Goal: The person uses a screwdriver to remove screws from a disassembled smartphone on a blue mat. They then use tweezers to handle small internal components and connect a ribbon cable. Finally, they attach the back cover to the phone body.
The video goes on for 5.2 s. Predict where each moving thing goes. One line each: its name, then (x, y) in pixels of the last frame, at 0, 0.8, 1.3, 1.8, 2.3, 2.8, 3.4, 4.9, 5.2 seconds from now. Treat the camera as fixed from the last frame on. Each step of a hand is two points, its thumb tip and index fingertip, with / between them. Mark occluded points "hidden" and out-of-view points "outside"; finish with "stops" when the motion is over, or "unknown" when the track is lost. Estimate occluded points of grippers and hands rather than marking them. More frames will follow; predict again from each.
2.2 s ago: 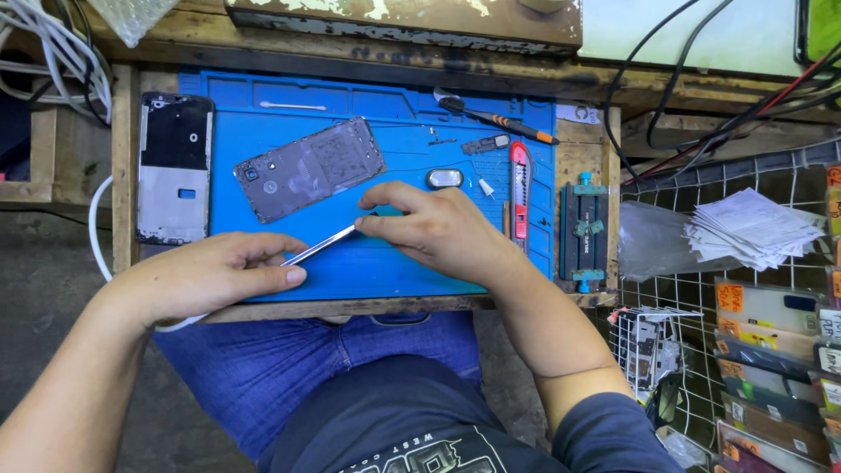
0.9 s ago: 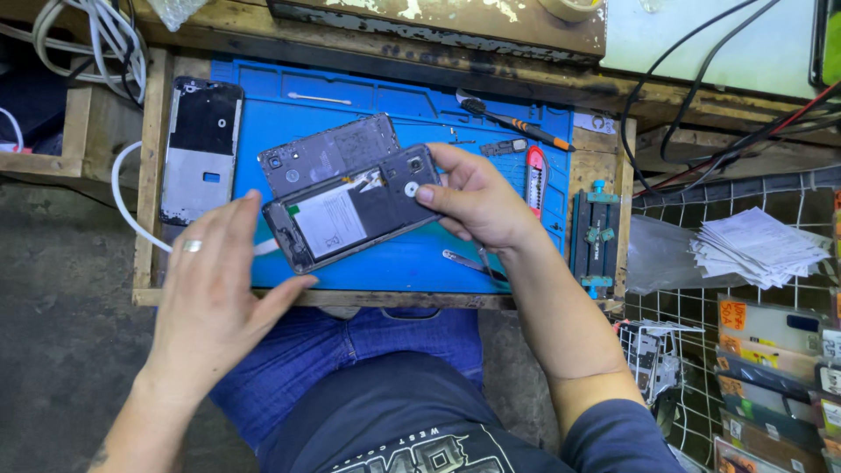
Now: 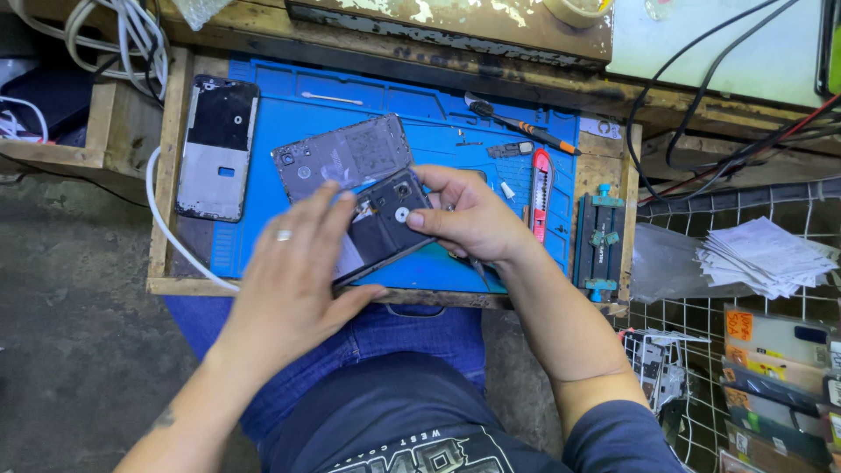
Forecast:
opened smartphone body: (365, 229) (332, 188) (348, 191) (348, 195) (348, 194) (351, 195) (350, 187) (388, 240) (388, 240)
white charging cable: (164, 230) (191, 229) (194, 224) (192, 227) (192, 228) (192, 229) (186, 235) (153, 223) (153, 223)
left hand: (372, 287)/(342, 197) (261, 150)/(368, 184) (280, 148)/(380, 186) (287, 148)/(383, 191) (294, 145)/(380, 182) (300, 146)/(382, 186) (292, 162)/(379, 177) (379, 259)/(362, 198) (320, 195)/(286, 146)
right hand: (410, 217)/(387, 185) (388, 212)/(372, 207) (387, 210)/(381, 224) (390, 208)/(385, 226) (382, 216)/(375, 218) (384, 211)/(380, 221) (391, 206)/(374, 200) (462, 144)/(458, 130) (448, 151)/(443, 138)

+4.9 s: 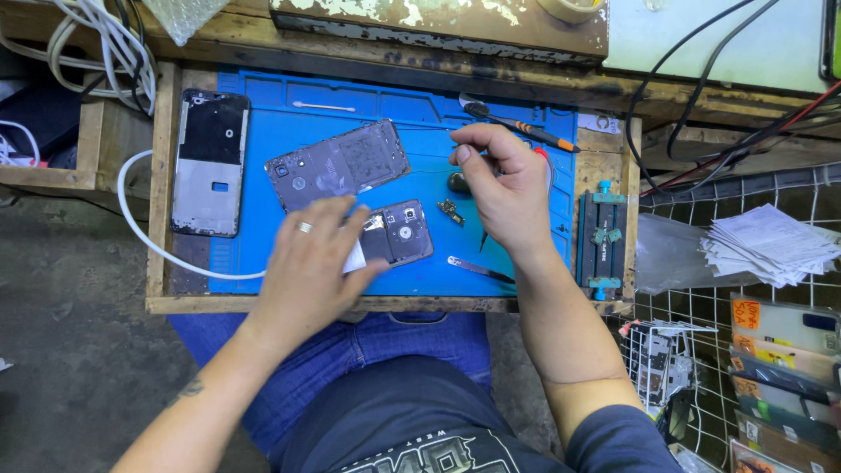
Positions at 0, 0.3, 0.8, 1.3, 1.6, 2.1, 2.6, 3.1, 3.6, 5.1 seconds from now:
black phone back cover: (336, 167) (341, 163) (365, 194) (363, 190) (376, 185) (381, 192) (366, 182) (323, 166) (314, 169) (326, 172)
left hand: (377, 265)/(358, 205) (317, 202)/(280, 154) (337, 205)/(330, 185) (372, 208)/(341, 150) (388, 208)/(384, 191) (388, 206)/(382, 190) (372, 196)/(369, 184) (335, 179)/(334, 155) (326, 179)/(326, 160) (343, 195)/(343, 183)
right hand: (458, 148)/(453, 133) (444, 155)/(438, 142) (397, 186)/(393, 166) (414, 191)/(413, 186) (415, 184)/(410, 178) (415, 183)/(418, 184) (416, 178)/(414, 181) (424, 173)/(420, 175) (400, 209)/(397, 210) (402, 207)/(404, 199)

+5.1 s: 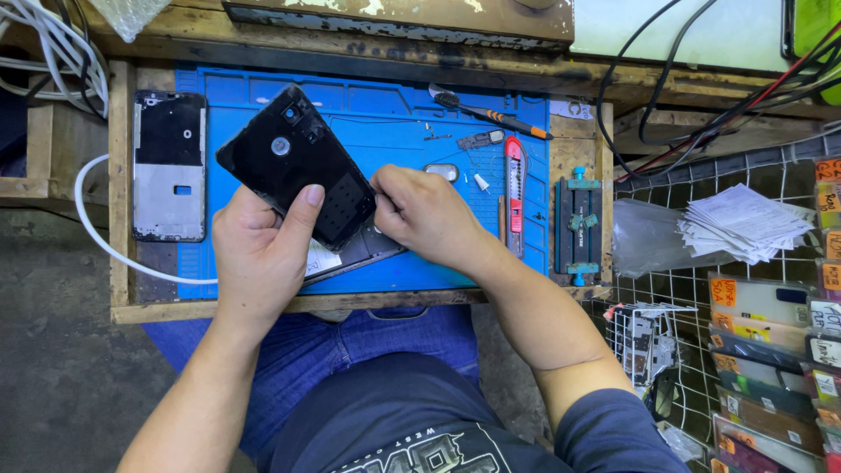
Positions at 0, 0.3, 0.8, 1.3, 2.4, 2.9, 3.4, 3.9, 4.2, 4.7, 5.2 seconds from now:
black phone back cover: (297, 167) (294, 166) (298, 172) (304, 175) (310, 180) (310, 178) (277, 173) (285, 180) (303, 186) (323, 193) (323, 193)
left hand: (316, 190)/(316, 177) (312, 189)/(311, 174) (317, 193)/(316, 180) (321, 194)/(320, 181) (324, 198)/(319, 189) (318, 191)/(308, 188) (294, 188)/(290, 167) (299, 194)/(296, 168) (313, 201)/(312, 180) (335, 212)/(333, 201) (335, 210)/(329, 204)
right hand: (380, 200)/(381, 192) (375, 202)/(374, 193) (379, 206)/(380, 202) (375, 202)/(378, 196) (379, 203)/(389, 200) (379, 201)/(382, 196) (401, 178)/(403, 180) (414, 162)/(405, 149) (361, 210)/(359, 203) (377, 205)/(383, 200) (374, 208)/(377, 202)

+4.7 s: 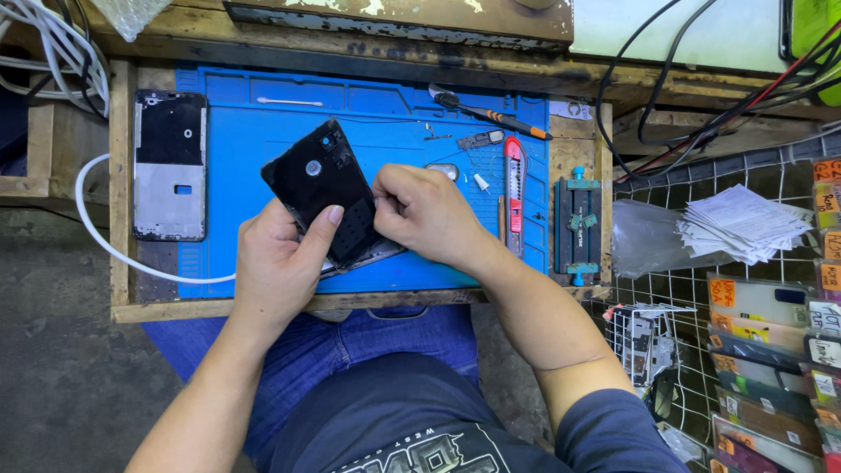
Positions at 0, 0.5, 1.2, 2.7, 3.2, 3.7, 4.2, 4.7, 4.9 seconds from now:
black phone back cover: (323, 192) (323, 192) (334, 195) (303, 182) (305, 185) (313, 191) (326, 197) (342, 205) (344, 204)
left hand: (335, 210)/(333, 200) (335, 209)/(329, 203) (346, 209)/(336, 209) (314, 195)/(308, 192) (317, 199)/(316, 181) (324, 206)/(323, 186) (336, 214)/(337, 198) (351, 221)/(348, 212) (353, 220)/(350, 209)
right hand: (377, 203)/(383, 199) (374, 207)/(377, 201) (382, 200)/(390, 196) (391, 194)/(390, 198) (396, 172)/(401, 184) (373, 191)/(374, 187) (373, 194)/(371, 196) (383, 202)/(388, 195) (384, 199)/(391, 194)

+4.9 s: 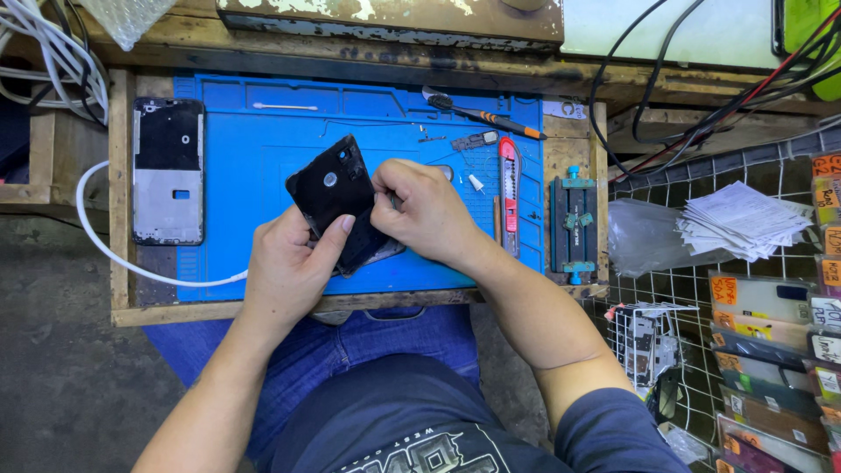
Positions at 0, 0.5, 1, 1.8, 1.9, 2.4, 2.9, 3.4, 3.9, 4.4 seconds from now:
black phone back cover: (339, 204) (343, 204) (341, 203) (341, 203) (340, 203) (337, 200) (311, 197) (327, 201) (328, 198) (305, 201)
left hand: (347, 220)/(344, 209) (352, 218)/(343, 213) (350, 217)/(340, 217) (349, 217)/(335, 221) (348, 215)/(332, 222) (342, 213)/(327, 215) (323, 210)/(316, 199) (337, 215)/(333, 205) (339, 211)/(330, 203) (317, 215)/(316, 198)
right hand: (378, 199)/(386, 194) (378, 197)/(388, 192) (379, 195)/(387, 190) (379, 195)/(388, 191) (380, 195)/(389, 193) (381, 200)/(391, 197) (374, 195)/(372, 183) (373, 199)/(372, 196) (376, 196)/(385, 198) (411, 169)/(415, 177)

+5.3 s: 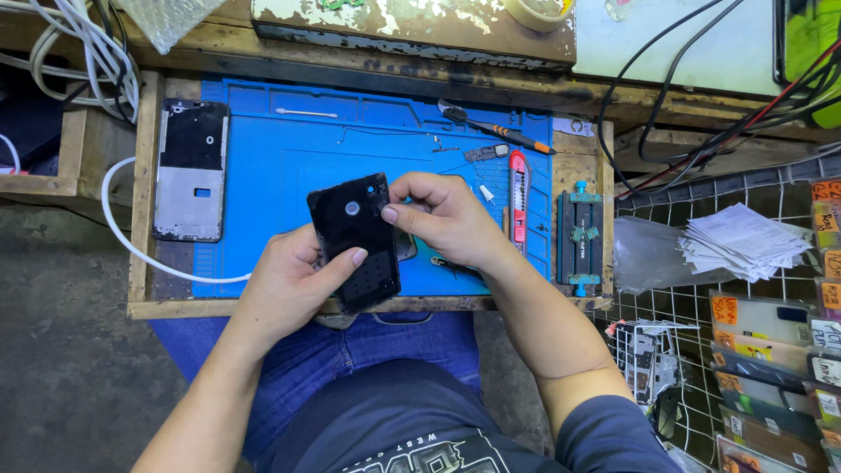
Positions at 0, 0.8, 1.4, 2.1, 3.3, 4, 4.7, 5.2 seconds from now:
black phone back cover: (355, 240) (362, 251) (371, 248) (365, 249) (372, 251) (369, 249) (352, 268) (333, 276)
left hand: (358, 254)/(362, 237) (330, 216)/(329, 204) (359, 232)/(353, 228) (353, 232)/(345, 240) (360, 233)/(349, 242) (357, 232)/(347, 240) (335, 247)/(335, 243) (309, 254)/(307, 247)
right hand: (386, 214)/(383, 209) (388, 222)/(392, 228) (394, 212)/(389, 211) (384, 210)/(385, 210) (389, 206)/(397, 206) (388, 204)/(397, 202) (429, 172)/(434, 178) (401, 251)/(403, 257)

